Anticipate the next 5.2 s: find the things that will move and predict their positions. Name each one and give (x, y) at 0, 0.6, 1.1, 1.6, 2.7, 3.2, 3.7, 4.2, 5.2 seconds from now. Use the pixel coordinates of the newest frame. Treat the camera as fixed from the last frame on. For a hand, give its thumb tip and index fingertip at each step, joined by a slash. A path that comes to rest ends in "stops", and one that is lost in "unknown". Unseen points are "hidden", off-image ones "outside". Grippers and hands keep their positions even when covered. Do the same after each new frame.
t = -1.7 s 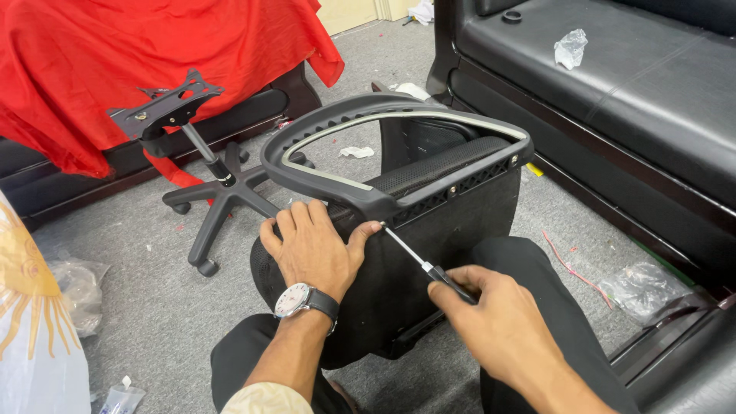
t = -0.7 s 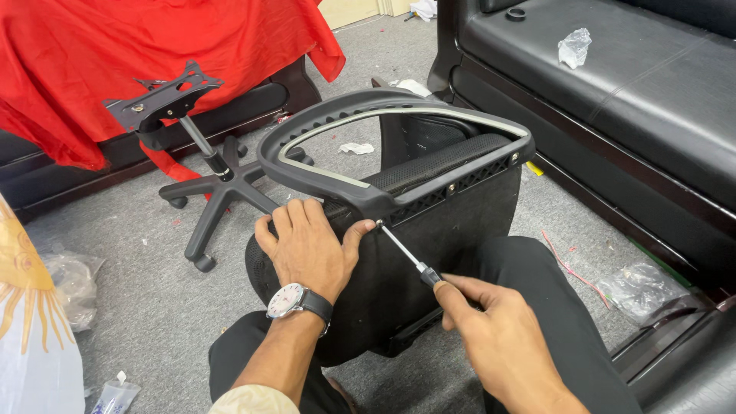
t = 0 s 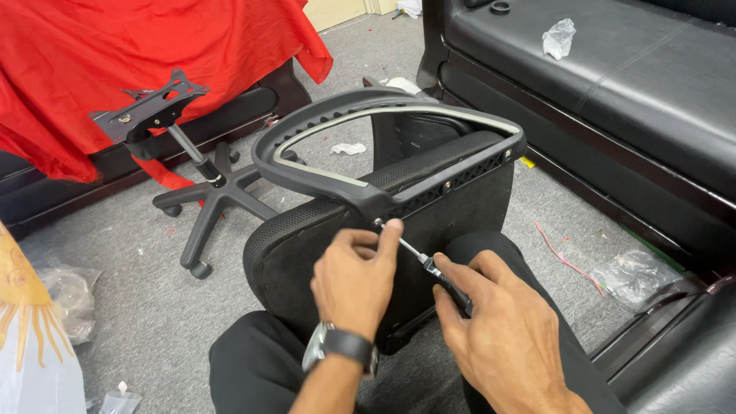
black-handled screwdriver: (434, 270) (436, 273) (429, 284) (427, 291) (432, 284) (430, 289) (435, 274) (430, 288) (433, 274)
left hand: (391, 233)/(371, 250) (373, 223)/(319, 209) (359, 226)/(294, 218) (365, 221)/(298, 213) (365, 226)/(297, 215) (352, 217)/(297, 211) stops
right hand: (433, 290)/(439, 253) (438, 293)/(442, 259) (455, 283)/(426, 305) (440, 280)/(413, 304) (461, 275)/(434, 301) (449, 287)/(425, 310) (446, 302)/(452, 277) (447, 265)/(416, 301) (425, 279)/(443, 273)

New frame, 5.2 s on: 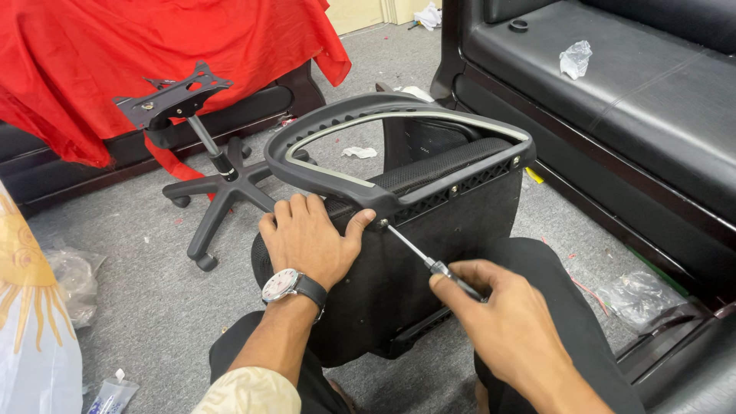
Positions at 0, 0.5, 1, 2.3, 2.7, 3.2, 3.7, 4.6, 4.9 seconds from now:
black-handled screwdriver: (442, 273) (434, 282) (443, 272) (441, 282) (441, 271) (446, 279) (433, 288) (443, 269) (447, 275)
right hand: (434, 276)/(450, 272) (454, 280)/(413, 283) (447, 279)/(445, 286) (456, 278)/(441, 307) (442, 283)/(453, 268) (463, 274)/(438, 285) (457, 294)/(417, 308) (439, 271)/(455, 272) (475, 280)/(451, 295)

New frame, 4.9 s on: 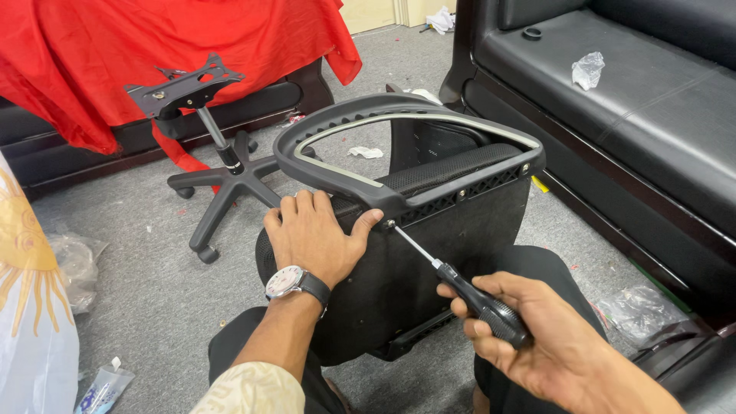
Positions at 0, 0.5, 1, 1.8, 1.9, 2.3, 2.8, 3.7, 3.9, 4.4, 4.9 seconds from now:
right hand: (483, 287)/(458, 301) (472, 287)/(444, 303) (461, 292)/(467, 266) (463, 279)/(434, 301) (461, 272)/(422, 291) (456, 284)/(448, 309) (472, 272)/(457, 304) (459, 278)/(445, 302) (446, 281)/(444, 298) (466, 278)/(443, 305) (467, 289)/(434, 296)

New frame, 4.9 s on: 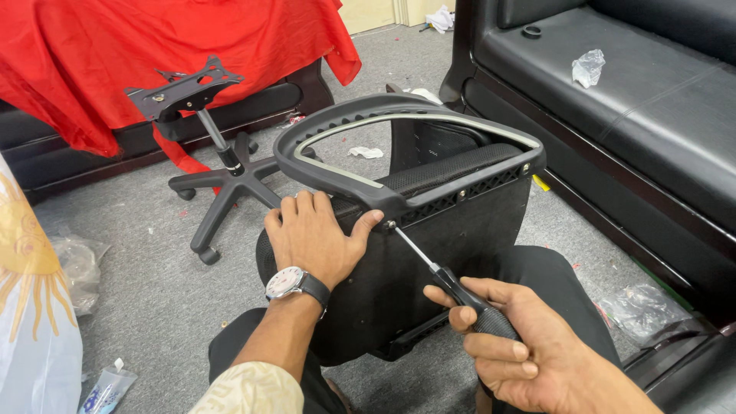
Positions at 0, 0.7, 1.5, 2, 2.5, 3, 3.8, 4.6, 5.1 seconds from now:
black-handled screwdriver: (451, 283) (454, 275) (450, 284) (441, 296) (434, 271) (414, 263) (413, 255) (433, 259) (449, 236)
silver screw: (390, 224) (389, 223) (389, 225) (389, 225) (389, 225) (389, 225) (387, 224) (398, 227) (407, 213)
right hand: (468, 288)/(434, 295) (457, 296)/(464, 274) (440, 297)/(452, 304) (435, 284)/(424, 297) (416, 245)/(393, 252) (402, 231)/(381, 237) (396, 221)/(382, 230) (407, 230)/(401, 239) (413, 224)/(405, 231)

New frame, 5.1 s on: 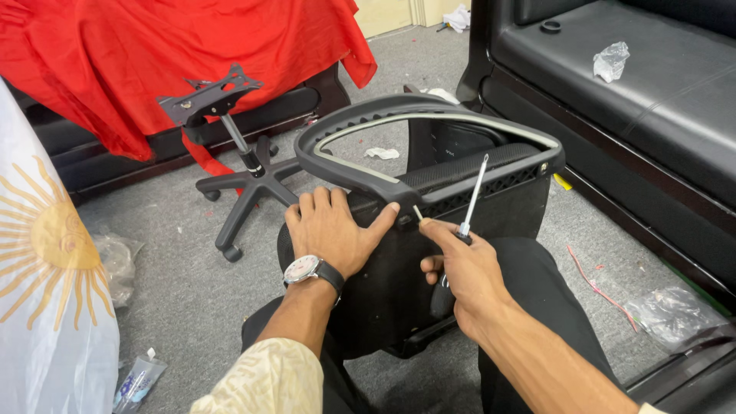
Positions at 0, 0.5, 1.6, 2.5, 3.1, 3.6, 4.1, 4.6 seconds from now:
black-handled screwdriver: (462, 237) (488, 245) (487, 262) (607, 256) outside outside outside outside
silver screw: (419, 214) (442, 220) (446, 239) (554, 239) outside outside outside hidden
left hand: (394, 213)/(338, 201) (371, 218)/(322, 198) (376, 214)/(331, 186) (548, 230)/(538, 227) outside outside outside outside
right hand: (425, 225)/(418, 231) (450, 231)/(442, 237) (452, 245)/(442, 256) (557, 243)/(547, 242) outside outside outside outside

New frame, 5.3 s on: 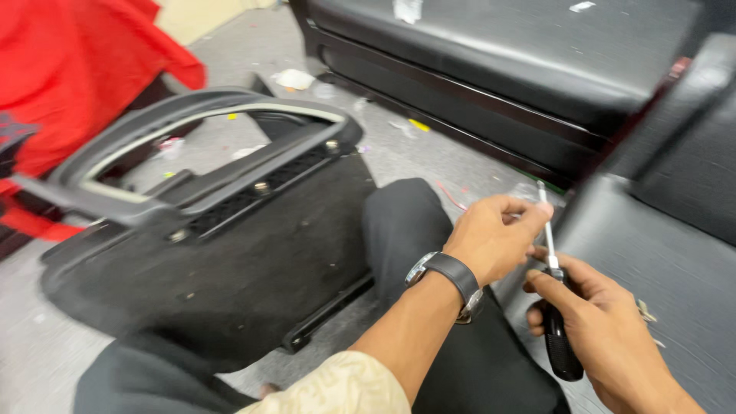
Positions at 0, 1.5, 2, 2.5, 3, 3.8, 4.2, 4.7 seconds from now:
black-handled screwdriver: (554, 277) (336, 245) (337, 238) (339, 240) (336, 237) (332, 236) (326, 227) (322, 233)
black chair seat with armrests: (213, 239) (243, 221) (248, 216) (247, 217) (248, 216) (247, 216) (244, 216) (238, 218)
left hand: (546, 211)/(532, 214) (282, 207)/(254, 155) (286, 200)/(258, 152) (286, 196)/(260, 151) (287, 197)/(260, 154) (287, 196)/(262, 147) stops
right hand: (541, 276)/(529, 268) (348, 240)/(330, 268) (349, 233)/(331, 260) (349, 231)/(329, 262) (346, 227)/(327, 256) (342, 228)/(320, 255) (338, 222)/(314, 242) (319, 222)/(317, 250)

